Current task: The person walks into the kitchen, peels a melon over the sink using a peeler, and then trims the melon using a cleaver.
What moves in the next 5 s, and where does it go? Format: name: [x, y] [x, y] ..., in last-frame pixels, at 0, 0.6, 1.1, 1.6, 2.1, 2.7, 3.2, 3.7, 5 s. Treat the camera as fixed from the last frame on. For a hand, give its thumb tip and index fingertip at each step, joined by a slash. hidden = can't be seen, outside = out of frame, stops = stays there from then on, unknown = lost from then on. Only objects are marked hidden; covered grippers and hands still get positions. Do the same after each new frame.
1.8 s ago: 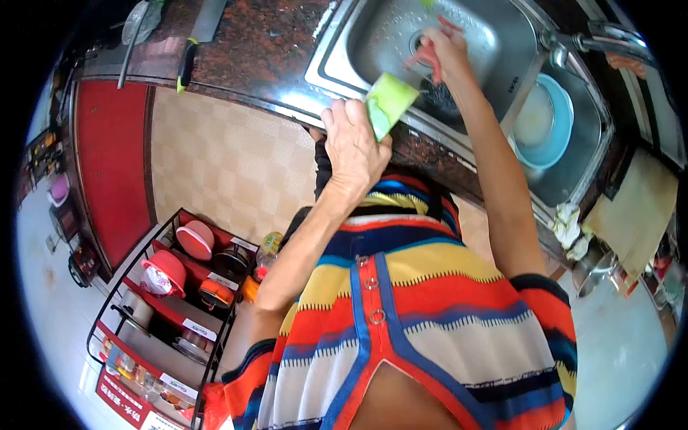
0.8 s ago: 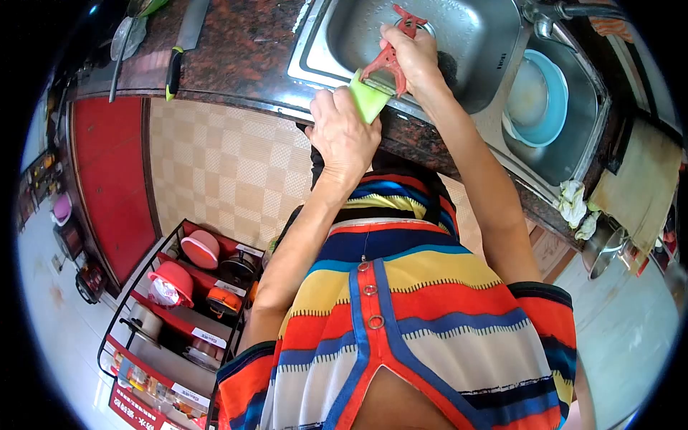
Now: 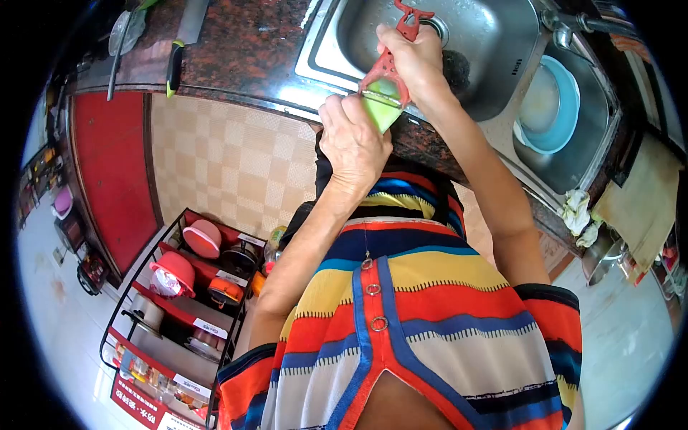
pale green melon piece: [381, 109] [381, 103] [381, 106] [377, 103] [379, 102] [383, 102] [386, 105] stops
red peeler: [391, 60] [417, 43] [392, 58] [415, 63] [441, 59] [404, 45] [431, 71] [433, 82] [425, 72]
left hand: [375, 124]/[358, 103] [372, 131]/[356, 107] [374, 127]/[358, 103] [376, 127]/[355, 105] [373, 127]/[352, 105] [377, 126]/[354, 108] [386, 125]/[360, 101] [398, 124]/[379, 99] [401, 120]/[378, 95]
right hand: [377, 27]/[381, 39] [405, 22]/[408, 32] [381, 26]/[386, 37] [414, 37]/[416, 39] [438, 39]/[442, 47] [413, 19]/[421, 18] [429, 43]/[425, 46] [434, 47]/[434, 54] [432, 39]/[425, 44]

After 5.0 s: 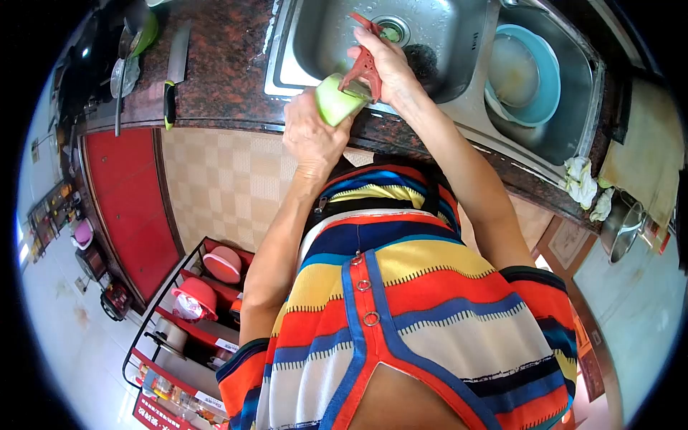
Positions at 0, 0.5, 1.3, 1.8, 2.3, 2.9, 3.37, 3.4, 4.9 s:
pale green melon piece: [338, 100] [343, 99] [345, 103] [326, 104] [344, 111] [352, 108] [356, 108] [356, 108] [327, 110]
red peeler: [364, 61] [347, 47] [348, 54] [368, 56] [361, 69] [373, 73] [370, 70] [371, 70] [375, 61]
left hand: [352, 111]/[322, 92] [348, 115]/[323, 91] [345, 117]/[322, 93] [343, 117]/[305, 101] [356, 127]/[323, 92] [364, 118]/[332, 89] [361, 116]/[336, 89] [362, 117]/[336, 89] [348, 122]/[306, 100]
right hand: [359, 30]/[359, 36] [332, 33]/[339, 31] [325, 33]/[331, 38] [357, 27]/[357, 33] [348, 38]/[354, 36] [357, 46]/[359, 47] [350, 45]/[351, 48] [351, 44]/[353, 47] [366, 34]/[364, 34]

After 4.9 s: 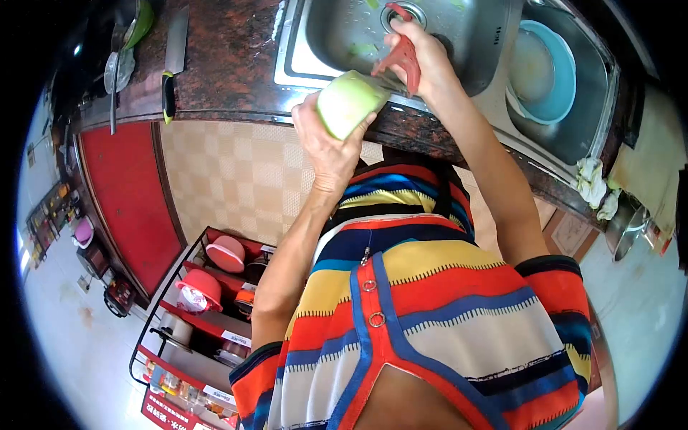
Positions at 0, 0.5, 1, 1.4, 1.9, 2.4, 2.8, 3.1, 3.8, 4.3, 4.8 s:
pale green melon piece: [349, 104] [368, 107] [373, 104] [378, 106] [375, 107] [373, 109] [377, 108] [379, 110] [358, 119] [373, 114] [382, 114]
red peeler: [401, 53] [389, 71] [396, 74] [394, 61] [419, 52] [381, 47] [404, 41] [383, 50] [390, 79] [392, 66] [405, 64]
left hand: [371, 117]/[327, 93] [377, 124]/[346, 86] [378, 124]/[357, 84] [379, 122]/[361, 84] [373, 128]/[353, 93] [376, 120]/[351, 91] [378, 119]/[354, 94] [379, 118]/[352, 92] [371, 135]/[336, 110] [380, 124]/[350, 96] [382, 130]/[366, 96]
right hand: [393, 22]/[389, 23] [381, 31]/[386, 31] [384, 39]/[387, 43] [374, 33]/[375, 40] [413, 35]/[414, 43] [370, 20]/[378, 22] [401, 17]/[412, 13] [380, 18]/[385, 23] [378, 41]/[385, 46] [374, 38]/[377, 45] [389, 32]/[389, 34]

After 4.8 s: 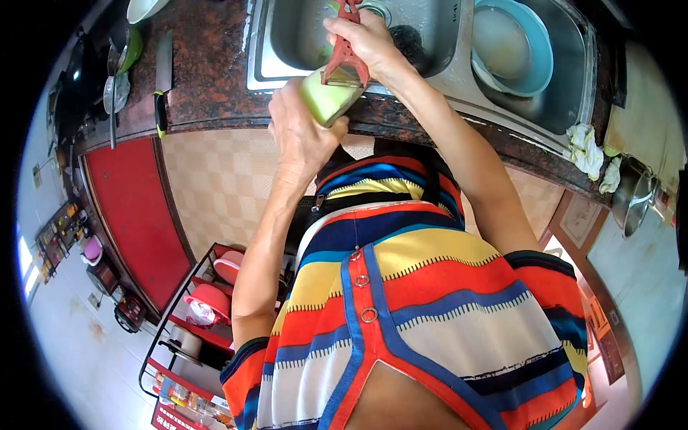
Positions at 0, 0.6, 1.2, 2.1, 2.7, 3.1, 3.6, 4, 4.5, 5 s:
pale green melon piece: [330, 97] [336, 90] [337, 89] [341, 85] [332, 89] [338, 91] [325, 93] [333, 88] [321, 100] [326, 104]
red peeler: [345, 48] [342, 46] [354, 38] [352, 39] [328, 35] outside [326, 42] [330, 38] [355, 30] [334, 51]
left hand: [334, 112]/[311, 82] [340, 102]/[315, 72] [340, 102]/[315, 73] [343, 98]/[316, 71] [340, 100]/[308, 78] [343, 104]/[306, 84] [334, 107]/[300, 86] [339, 100]/[307, 79] [330, 115]/[294, 97] [336, 119]/[299, 99]
right hand: [323, 23]/[327, 26] [320, 24]/[327, 29] [334, 14]/[346, 11] [335, 15]/[338, 18] [306, 19]/[313, 23] [326, 13]/[339, 3] [304, 20]/[314, 22] [308, 19]/[315, 23] [343, 12]/[349, 19] [312, 31]/[318, 35]

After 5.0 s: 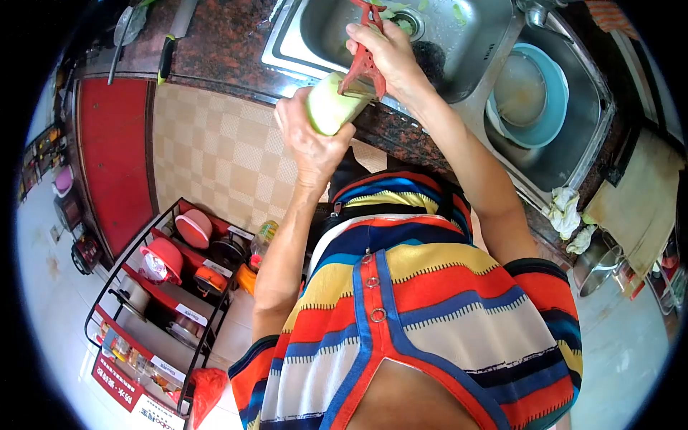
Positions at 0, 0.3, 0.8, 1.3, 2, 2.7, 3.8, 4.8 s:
pale green melon piece: [338, 104] [343, 98] [353, 92] [328, 109] [319, 103] [321, 102] [308, 116] [354, 108]
red peeler: [364, 56] [365, 48] [374, 36] [387, 48] [381, 42] outside outside outside
cleaver with black and green handle: [178, 24] [178, 24] [178, 24] [178, 24] [178, 24] [178, 24] [203, 26] [369, 90]
left hand: [341, 122]/[312, 92] [349, 116]/[323, 84] [355, 111]/[334, 81] [327, 125]/[300, 97] [317, 118]/[285, 89] [324, 125]/[289, 88] [311, 132]/[286, 101] [362, 125]/[340, 87]
right hand: [350, 28]/[354, 34] [350, 25]/[353, 33] [366, 12]/[378, 8] [380, 18]/[383, 26] [367, 18]/[377, 22] [235, 0]/outside [173, 65]/[179, 48] [414, 151]/[426, 116]

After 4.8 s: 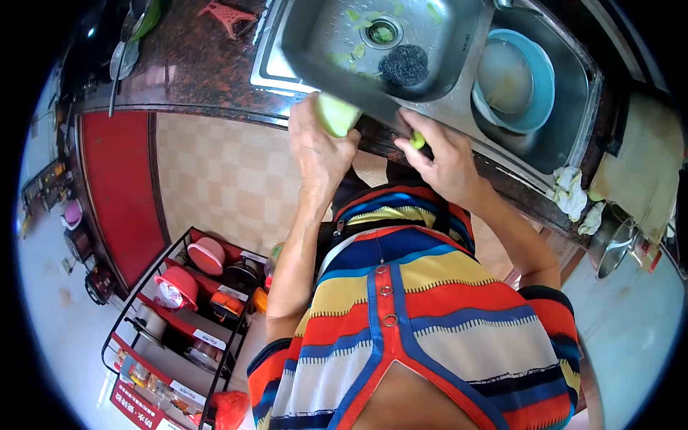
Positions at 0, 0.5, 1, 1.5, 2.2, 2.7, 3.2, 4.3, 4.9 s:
pale green melon piece: [338, 114] [347, 96] [342, 106] [341, 108] [338, 107] [336, 108] [340, 109] [336, 108] [317, 123]
cleaver with black and green handle: [349, 95] [342, 120] [339, 109] [330, 92] [338, 96] [332, 96] [329, 92] [320, 80] [301, 106]
left hand: [348, 130]/[322, 96] [350, 116]/[331, 97] [356, 114]/[330, 89] [348, 121]/[321, 92] [344, 121]/[318, 90] [340, 122]/[315, 91] [344, 121]/[318, 89] [340, 117]/[314, 89] [309, 126]/[292, 104]
right hand: [399, 146]/[404, 109] [405, 150]/[398, 118] [403, 140]/[393, 109] [390, 123]/[382, 97] [398, 123]/[389, 101] [392, 118]/[382, 99] [387, 116]/[380, 94] [375, 112]/[372, 93] [364, 120]/[356, 96]

